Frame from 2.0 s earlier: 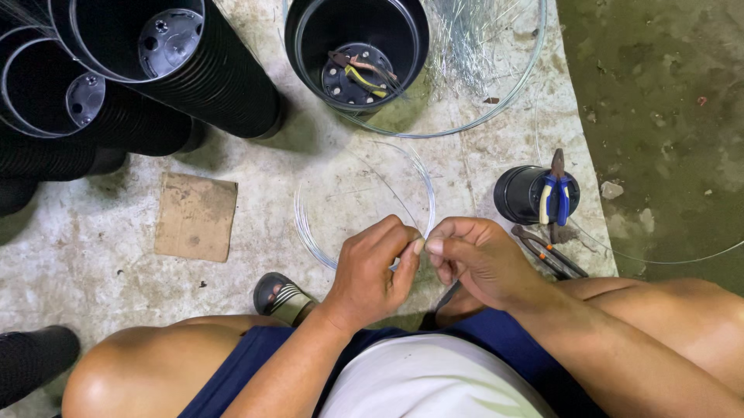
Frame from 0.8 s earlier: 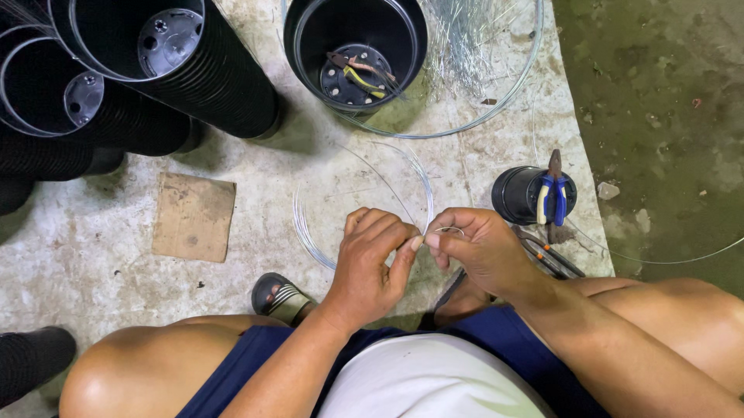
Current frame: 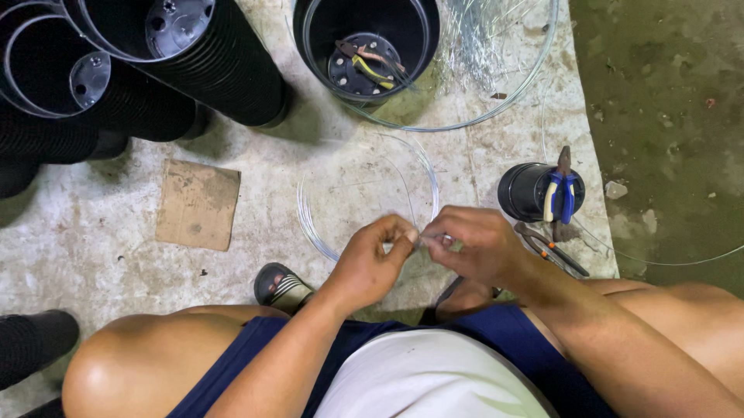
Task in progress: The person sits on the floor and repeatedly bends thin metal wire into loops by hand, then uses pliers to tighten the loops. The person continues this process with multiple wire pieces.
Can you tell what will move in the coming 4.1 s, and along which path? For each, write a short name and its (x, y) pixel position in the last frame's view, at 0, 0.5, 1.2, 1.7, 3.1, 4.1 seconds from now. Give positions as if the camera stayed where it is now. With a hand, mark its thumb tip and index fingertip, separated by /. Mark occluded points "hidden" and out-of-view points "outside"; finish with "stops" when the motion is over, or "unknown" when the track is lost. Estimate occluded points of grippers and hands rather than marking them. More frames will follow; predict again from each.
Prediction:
thin metal wire strands: (418, 237) (424, 233) (438, 240) (378, 178) (340, 158) (380, 184)
left hand: (413, 238)/(414, 244) (422, 245)/(426, 227) (427, 248)/(433, 247) (376, 186)/(382, 181) (324, 167)/(336, 161) (376, 194)/(385, 192)
right hand: (430, 244)/(427, 233) (438, 242)/(435, 234) (449, 249)/(447, 241) (429, 159)/(425, 152) (366, 120)/(361, 110) (395, 184)/(394, 187)

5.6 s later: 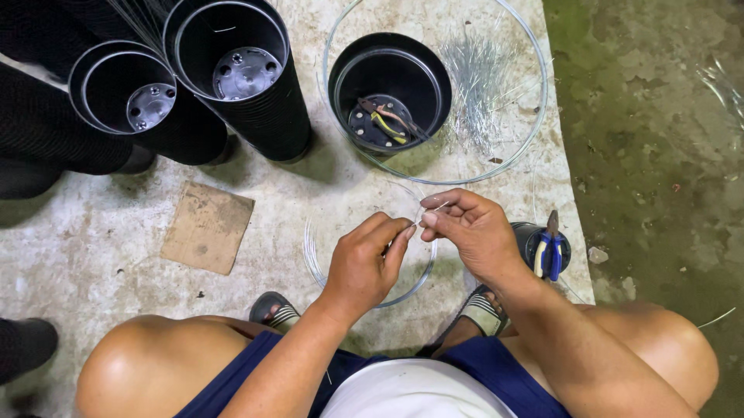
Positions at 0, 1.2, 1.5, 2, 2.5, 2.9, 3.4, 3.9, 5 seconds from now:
left hand: (408, 236)/(410, 227) (409, 241)/(417, 226) (406, 241)/(415, 222) (414, 232)/(421, 220) (414, 239)/(418, 227) (411, 238)/(415, 228) (413, 243)/(415, 235) (412, 243)/(415, 235) (414, 240)/(417, 242)
right hand: (431, 217)/(424, 205) (427, 228)/(427, 234) (423, 226)/(422, 232) (427, 223)/(426, 230) (426, 228)/(425, 234) (455, 226)/(435, 222) (439, 230)/(433, 226) (435, 230)/(428, 228) (431, 233)/(424, 230)

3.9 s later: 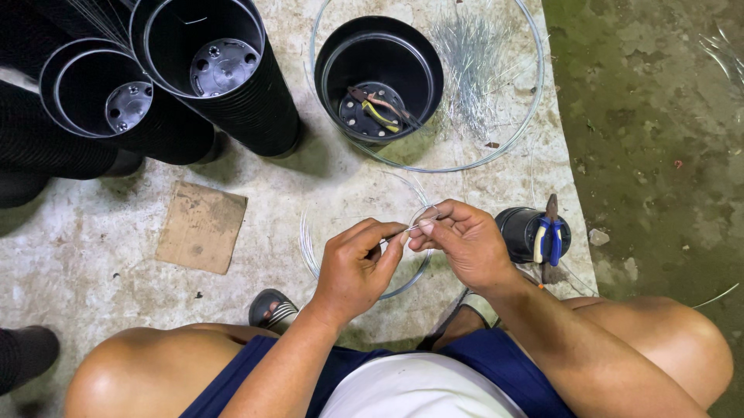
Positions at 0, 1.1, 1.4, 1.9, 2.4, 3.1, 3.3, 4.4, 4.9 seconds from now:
thin metal wire strands: (410, 228) (412, 229) (412, 230) (414, 224) (407, 223) (408, 229) (407, 228) (424, 256) (418, 248)
left hand: (402, 240)/(405, 231) (406, 237)/(409, 238) (406, 238)/(407, 242) (407, 238)/(407, 227) (396, 235)/(401, 231) (397, 237)/(402, 237) (394, 233)/(400, 232) (414, 268)/(418, 262) (409, 261)/(415, 255)
right hand: (428, 224)/(422, 221) (424, 227)/(417, 225) (425, 229)/(417, 228) (424, 223)/(422, 228) (433, 226)/(419, 214) (426, 227)/(419, 223) (421, 236)/(422, 226) (431, 248)/(427, 247) (424, 247)/(419, 249)

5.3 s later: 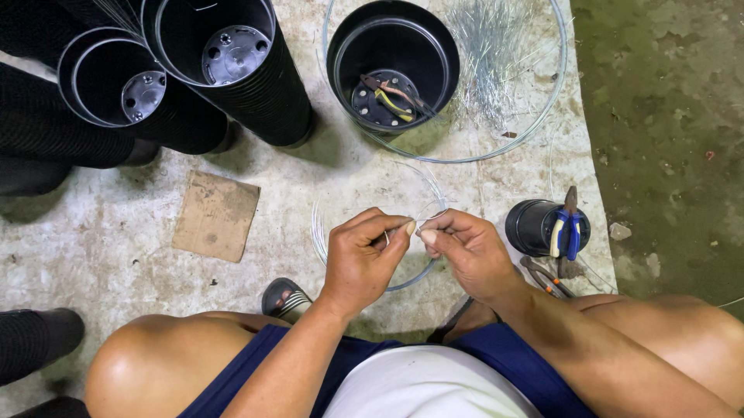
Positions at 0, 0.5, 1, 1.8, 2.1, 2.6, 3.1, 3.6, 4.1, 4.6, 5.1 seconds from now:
thin metal wire strands: (417, 228) (416, 227) (430, 244) (417, 233) (418, 230) (428, 241) (439, 266) (420, 237) stops
left hand: (409, 229)/(412, 222) (407, 230)/(410, 222) (419, 256)/(425, 248) (409, 237)/(410, 230) (409, 234)/(410, 227) (417, 252)/(420, 245) (429, 275)/(433, 270) (409, 247)/(414, 239) (410, 238)/(411, 242) stops
right hand: (429, 237)/(423, 232) (427, 240)/(430, 233) (443, 239)/(439, 233) (430, 243)/(424, 238) (430, 243)/(431, 237) (438, 241)/(440, 235) (445, 260)/(440, 260) (433, 248)/(426, 253) (422, 244)/(417, 244) (432, 245)/(433, 256) (427, 248)/(432, 244)

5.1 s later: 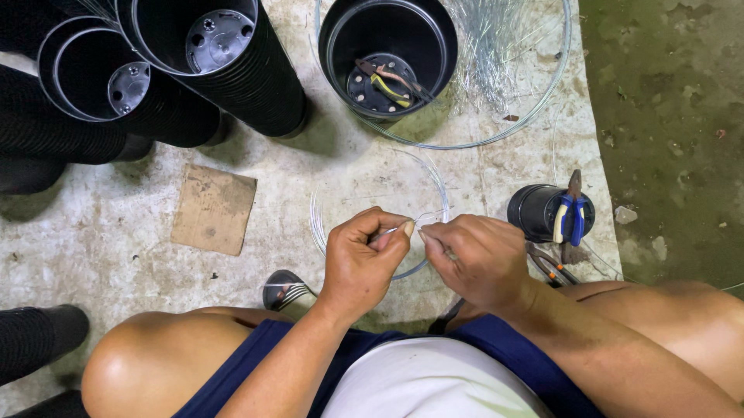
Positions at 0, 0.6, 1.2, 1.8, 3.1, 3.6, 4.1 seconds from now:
thin metal wire strands: (416, 224) (424, 243) (425, 236) (431, 249) stops
left hand: (411, 232)/(414, 234) (417, 254)/(421, 255) (418, 245)/(418, 239) (419, 267)/(424, 255) (424, 270)/(425, 261) stops
right hand: (426, 239)/(431, 234) (431, 238)/(428, 239) (433, 232)/(431, 241) (432, 241)/(437, 253) (439, 261)/(439, 260) (446, 251)/(443, 254) (443, 253)/(440, 266)

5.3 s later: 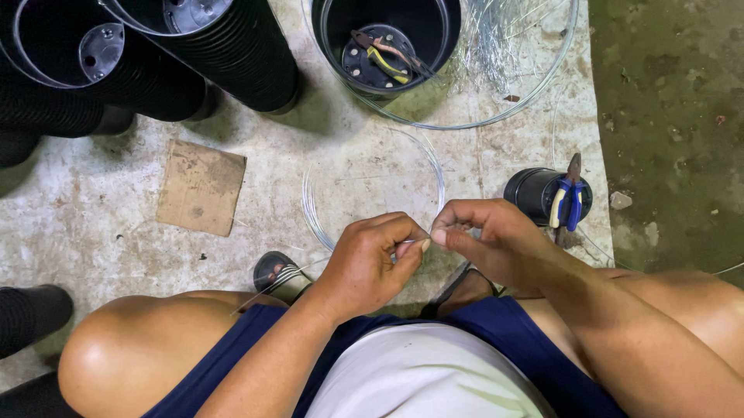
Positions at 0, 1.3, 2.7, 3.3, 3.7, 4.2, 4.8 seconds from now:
thin metal wire strands: (430, 237) (428, 236) (426, 185) (400, 189) (388, 201) stops
blue and cream handled pliers: (570, 192) (570, 192) (562, 187) (489, 164) (432, 233) (426, 236) (424, 236)
left hand: (421, 248)/(418, 249) (419, 240)/(416, 236) (422, 214)/(430, 199) (394, 206)/(394, 202) (377, 215)/(379, 215) (381, 215)/(385, 220) (381, 214)/(391, 218)
right hand: (438, 240)/(439, 246) (439, 244)/(436, 234) (539, 203)/(583, 193) (492, 184)/(506, 174) (429, 254)/(424, 248) (421, 259)/(418, 248) (420, 261)/(412, 254)

